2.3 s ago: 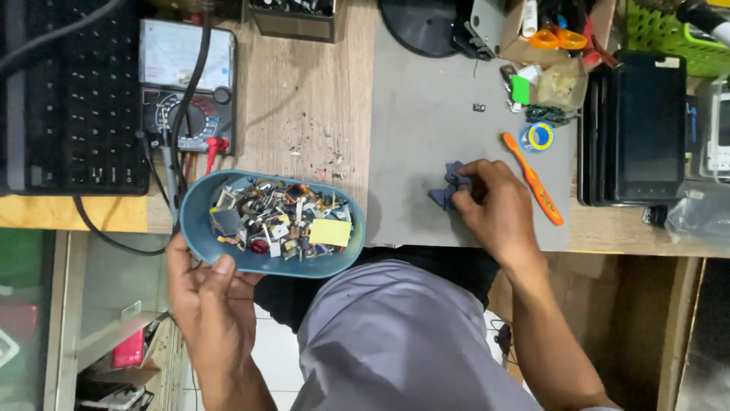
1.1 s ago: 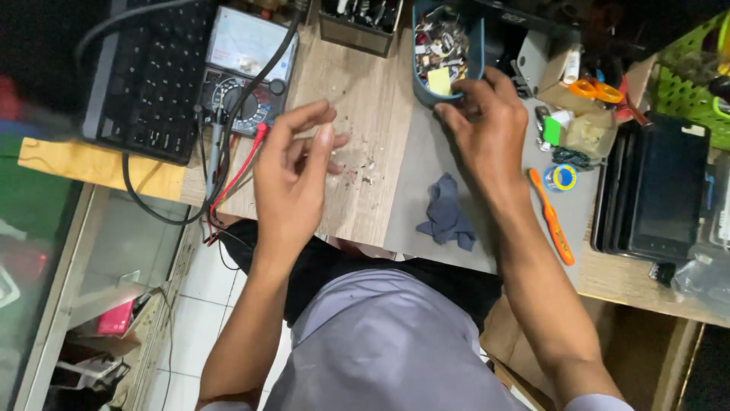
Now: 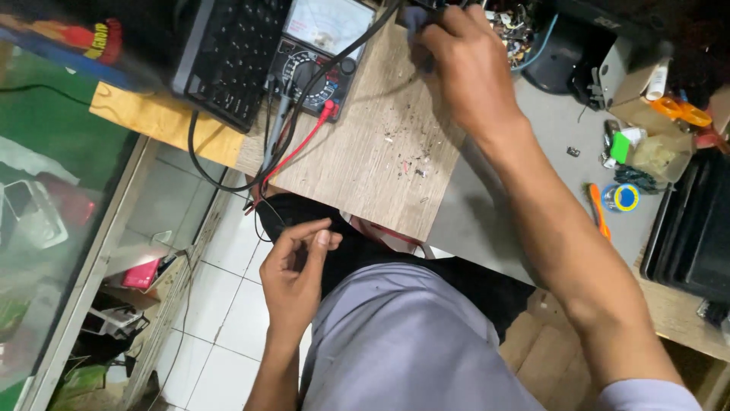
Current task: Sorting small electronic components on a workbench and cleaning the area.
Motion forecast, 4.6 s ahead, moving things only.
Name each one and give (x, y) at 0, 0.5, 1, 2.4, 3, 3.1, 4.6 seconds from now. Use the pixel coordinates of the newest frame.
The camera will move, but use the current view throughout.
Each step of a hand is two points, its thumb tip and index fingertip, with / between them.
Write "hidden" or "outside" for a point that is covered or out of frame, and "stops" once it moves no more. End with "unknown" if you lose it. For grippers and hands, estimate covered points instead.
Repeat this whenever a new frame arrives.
small blue cloth: (417, 32) (398, 106) (358, 130) (290, 167) (411, 90) (400, 118) (478, 167)
left hand: (323, 235)/(327, 223) (305, 234)/(303, 224) (306, 216)/(330, 207) (325, 202)/(341, 202) (346, 210)/(353, 217) (347, 211)/(362, 213) (382, 224)/(401, 227)
right hand: (431, 67)/(428, 51) (427, 106)/(398, 101) (390, 121)/(366, 120) (325, 168)/(322, 172) (444, 101)/(417, 85) (422, 126)/(399, 120) (504, 165)/(498, 148)

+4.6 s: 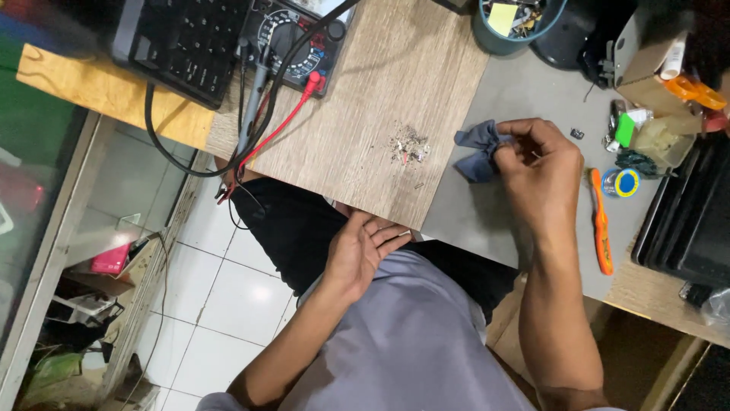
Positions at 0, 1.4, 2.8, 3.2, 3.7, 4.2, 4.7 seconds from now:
small blue cloth: (480, 152) (396, 161) (427, 87) (381, 147) (431, 123) stops
pile of fine debris crumbs: (408, 147) (404, 181) (392, 177) (392, 176) stops
left hand: (371, 210)/(391, 212) (357, 198)/(388, 196) (365, 197)/(390, 185) (342, 181)/(372, 170) (298, 212)/(320, 207) (350, 264)/(350, 253) (372, 280)/(377, 287)
right hand: (505, 148)/(499, 129) (407, 164)/(381, 152) (436, 85)/(420, 65) (396, 151)/(368, 146) (435, 147)/(448, 126) (375, 284)/(375, 265) (392, 221)/(387, 232)

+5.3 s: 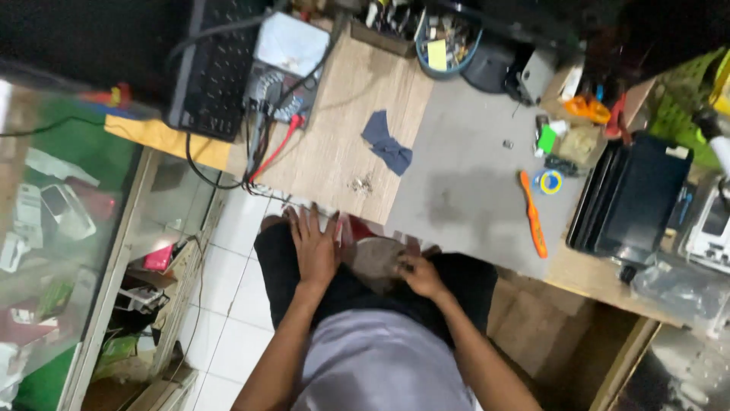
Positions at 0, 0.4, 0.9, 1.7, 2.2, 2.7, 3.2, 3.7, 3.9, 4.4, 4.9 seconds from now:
red plastic stool with round brown seat: (374, 258) (371, 274) (362, 274) (386, 268) (397, 266) stops
grey test probe with thin red lead: hidden hidden hidden (305, 191) (305, 191) (302, 188) (269, 216) (279, 211) (281, 214) (281, 215) (277, 219)
small green scrap: hidden hidden hidden (393, 209) (393, 209) (393, 209) (388, 205) (383, 202) (373, 202) (357, 205) (357, 205)
left hand: (345, 243)/(331, 215) (370, 267)/(337, 240) (360, 272)/(342, 243) unknown
right hand: (393, 262)/(394, 255) (398, 255)/(413, 236) (421, 269)/(418, 274) unknown

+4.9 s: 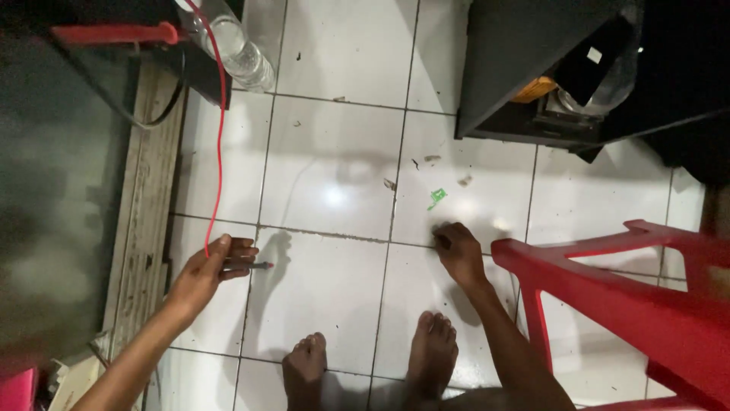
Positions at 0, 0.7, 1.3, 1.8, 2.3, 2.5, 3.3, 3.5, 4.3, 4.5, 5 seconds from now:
grey test probe with thin red lead: (246, 266) (256, 290) (333, 165) (333, 165) (333, 165) (333, 165) (333, 165) (333, 165) (333, 165) (333, 165) (329, 174)
small brownish scraps: (432, 163) (432, 163) (432, 163) (432, 163) (432, 163) (432, 163) (432, 163) (432, 163) (381, 184) (386, 188) (386, 188)
left hand: (224, 235)/(249, 243) (247, 267)/(263, 273) (202, 309)/(173, 266) (328, 337)/(326, 328) (309, 355)/(316, 362) (322, 343)/(325, 349) (343, 372)/(325, 352) (253, 274)/(265, 256) (286, 187)/(301, 155) (297, 170)/(293, 133) (280, 170)/(284, 153)
right hand: (437, 240)/(436, 234) (386, 219)/(382, 208) (395, 226)/(391, 217) (396, 222)/(392, 215) (398, 223)/(394, 216) (400, 223)/(395, 214) (441, 212)/(444, 195) (419, 216)/(432, 191) (387, 189)/(384, 174) (431, 190)/(433, 172) (432, 234)/(430, 227)

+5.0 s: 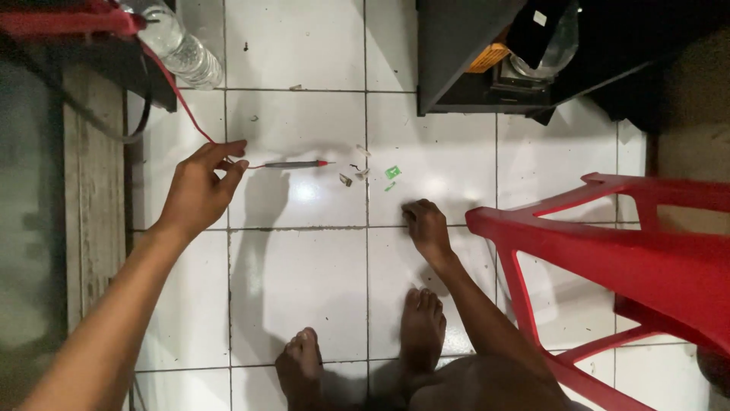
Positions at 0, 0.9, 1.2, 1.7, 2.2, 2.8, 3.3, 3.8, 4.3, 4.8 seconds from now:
grey test probe with thin red lead: (294, 164) (282, 270) (306, 142) stops
red test lead with red handle: (80, 23) (80, 23) (80, 23) outside outside (38, 1) stops
black test lead: (125, 131) (125, 131) (125, 131) (194, 78) (122, 89) stops
left hand: (240, 165)/(243, 147) (284, 321)/(284, 315) (255, 331)/(260, 287) unknown
right hand: (407, 213)/(404, 207) (296, 239)/(272, 209) (158, 43)/(168, 59) unknown

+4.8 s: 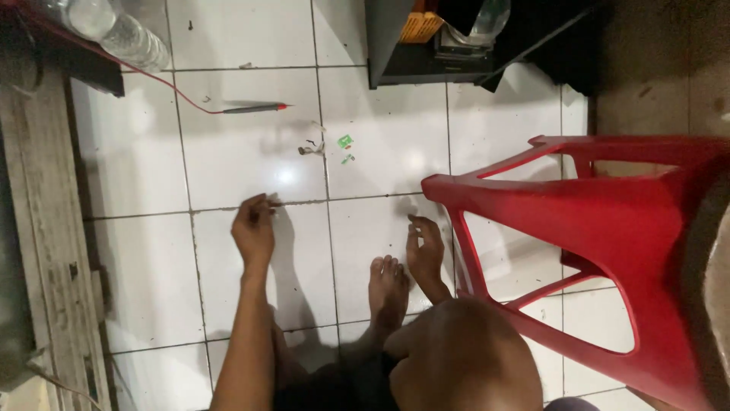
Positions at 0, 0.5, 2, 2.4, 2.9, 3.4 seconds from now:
left hand: (266, 204)/(267, 194) (220, 174)/(218, 165) (263, 147)/(257, 131) (172, 154)/(176, 120) (170, 196)/(179, 164) (232, 204)/(239, 181)
right hand: (413, 225)/(411, 216) (401, 252)/(397, 243) (352, 155)/(355, 135) unknown

